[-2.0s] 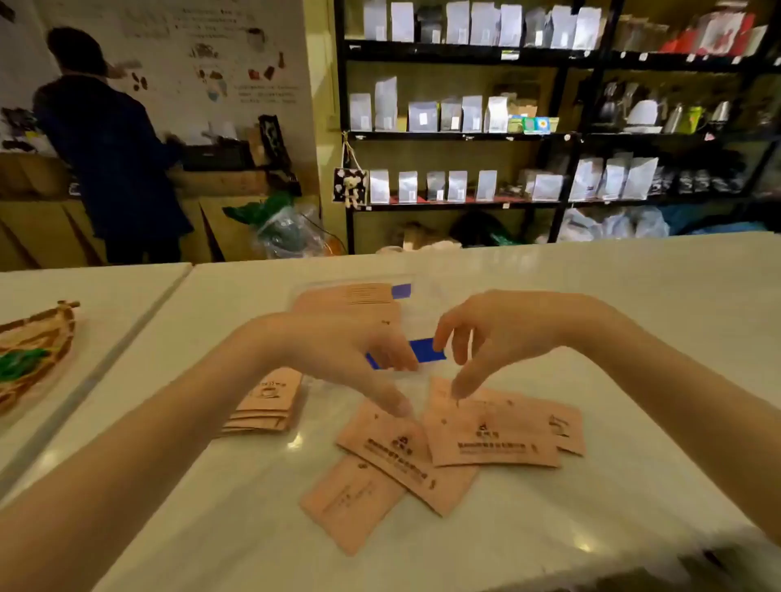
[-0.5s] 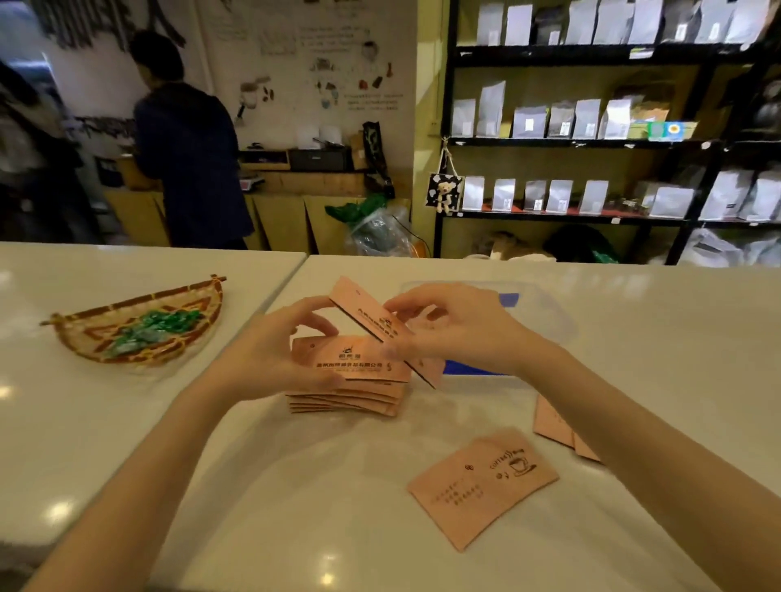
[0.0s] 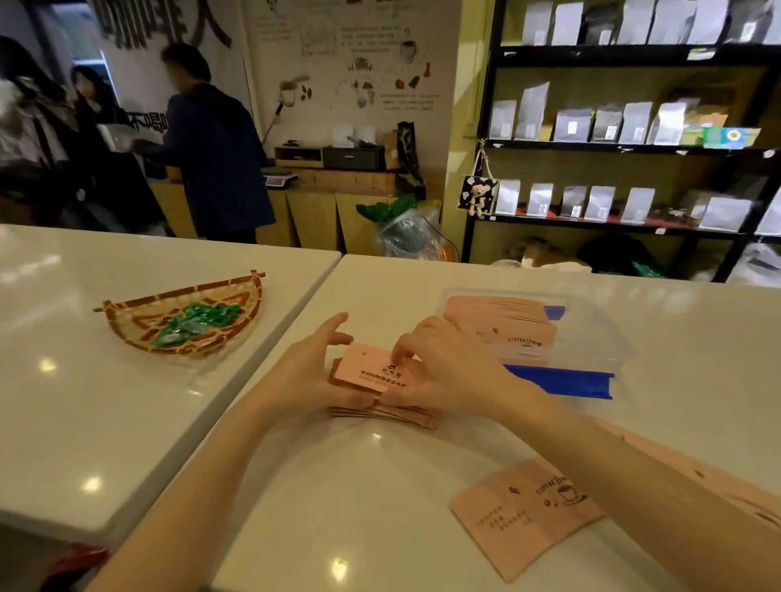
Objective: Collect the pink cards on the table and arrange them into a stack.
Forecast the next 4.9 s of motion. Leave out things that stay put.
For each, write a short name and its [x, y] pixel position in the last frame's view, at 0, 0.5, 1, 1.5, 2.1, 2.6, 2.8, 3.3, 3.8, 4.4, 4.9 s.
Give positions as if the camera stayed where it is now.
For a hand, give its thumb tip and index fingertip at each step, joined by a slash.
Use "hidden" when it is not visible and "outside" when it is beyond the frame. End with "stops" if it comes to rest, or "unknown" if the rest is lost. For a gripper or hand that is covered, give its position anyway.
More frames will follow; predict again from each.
pink card with logo: [382, 372] [404, 383] [404, 383] [404, 383] hidden hidden hidden hidden hidden hidden hidden
pink card with coffee cup print: [531, 510] [531, 510] [531, 510] [548, 513] [477, 419] [380, 372] [368, 371] hidden hidden hidden hidden
pink card with coffee cup print: [704, 497] [704, 497] [704, 497] [724, 497] [570, 386] [400, 342] [395, 353] [394, 369] [403, 375] stops
pink card with coffee cup print: [679, 468] [679, 468] [679, 468] [679, 468] [679, 468] [679, 468] [679, 468] [679, 468] [679, 468] [707, 479] [683, 435]
left hand: [375, 398]/[353, 310] [435, 391]/[422, 339] [631, 518]/[577, 397] [605, 541]/[552, 445] [499, 447]/[499, 374] [413, 400]/[423, 334] [402, 397]/[395, 334] [394, 394]/[388, 334] [638, 438]/[644, 352] [663, 493]/[660, 412] [622, 447]/[619, 360]
right hand: [378, 391]/[388, 357] [445, 398]/[440, 348] [658, 490]/[639, 412] [688, 515]/[678, 444] [537, 419]/[533, 338] [383, 364]/[396, 316] [380, 371]/[393, 331] [393, 376]/[399, 335] [612, 391]/[598, 344] [703, 518]/[693, 448] [670, 464]/[653, 404]

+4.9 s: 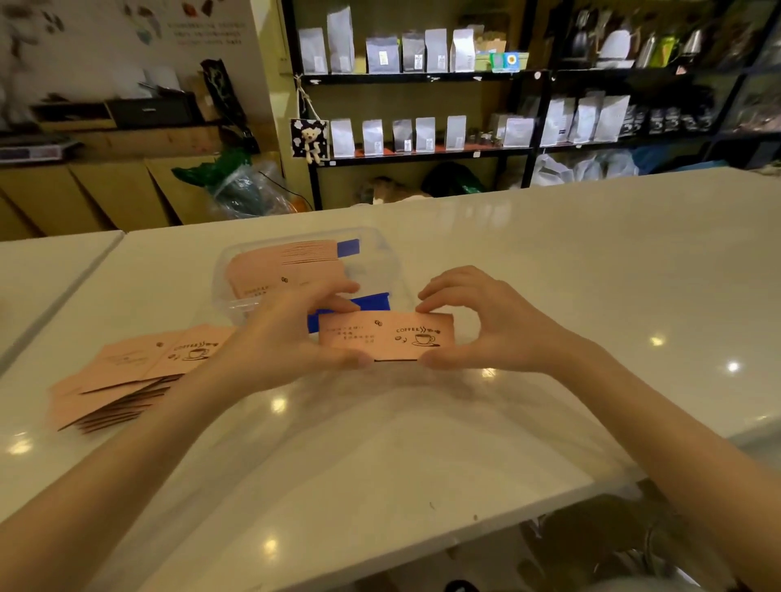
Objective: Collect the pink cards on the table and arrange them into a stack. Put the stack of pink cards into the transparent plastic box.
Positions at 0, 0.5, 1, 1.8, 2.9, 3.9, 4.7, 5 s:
stack of pink cards: [137, 385] [137, 385] [137, 385] [162, 377] [262, 343] [295, 361] [296, 358] [294, 352]
pink card with coffee cup print: [386, 336] [196, 312] [106, 362] [147, 373] hidden hidden hidden hidden
left hand: [375, 358]/[370, 280] [182, 345]/[172, 250] [71, 396]/[105, 338] [112, 404]/[146, 356] [236, 376]/[232, 321] [263, 403]/[259, 342] [285, 394]/[257, 330] [270, 372]/[254, 334]
right hand: [413, 358]/[405, 311] [237, 334]/[237, 282] [138, 380]/[153, 331] [167, 375]/[185, 343] [283, 362]/[266, 313] [333, 383]/[323, 332] [332, 385]/[325, 323] [334, 362]/[325, 327]

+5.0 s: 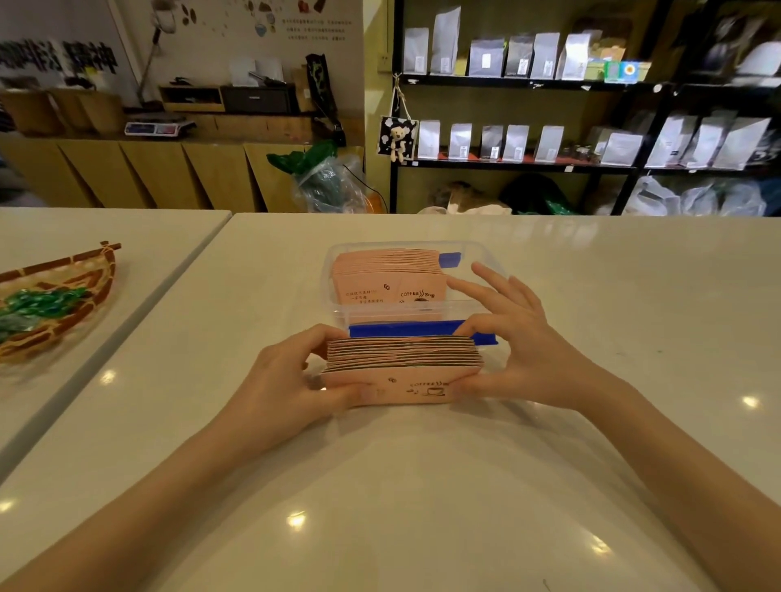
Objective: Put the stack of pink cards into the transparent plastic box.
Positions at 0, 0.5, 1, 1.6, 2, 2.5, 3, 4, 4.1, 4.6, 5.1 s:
stack of pink cards: [403, 370] [401, 369] [401, 371] [408, 379] [406, 380] [407, 280] [396, 277] [393, 291] stops
left hand: [377, 387]/[368, 345] [372, 392]/[364, 342] [386, 394]/[366, 347] [375, 394]/[362, 357] [372, 396]/[380, 350] [365, 298]/[370, 257] [363, 288]/[363, 257] [351, 296]/[352, 274] [349, 297]/[346, 270] [346, 304]/[340, 276] [356, 295]/[348, 279]
right hand: [443, 389]/[434, 347] [447, 403]/[435, 327] [431, 399]/[422, 339] [433, 403]/[422, 349] [438, 395]/[429, 346] [440, 291]/[435, 255] [419, 276]/[414, 259] [453, 268]/[443, 268] [449, 270]/[437, 268] [430, 275]/[432, 280] [429, 273]/[428, 268]

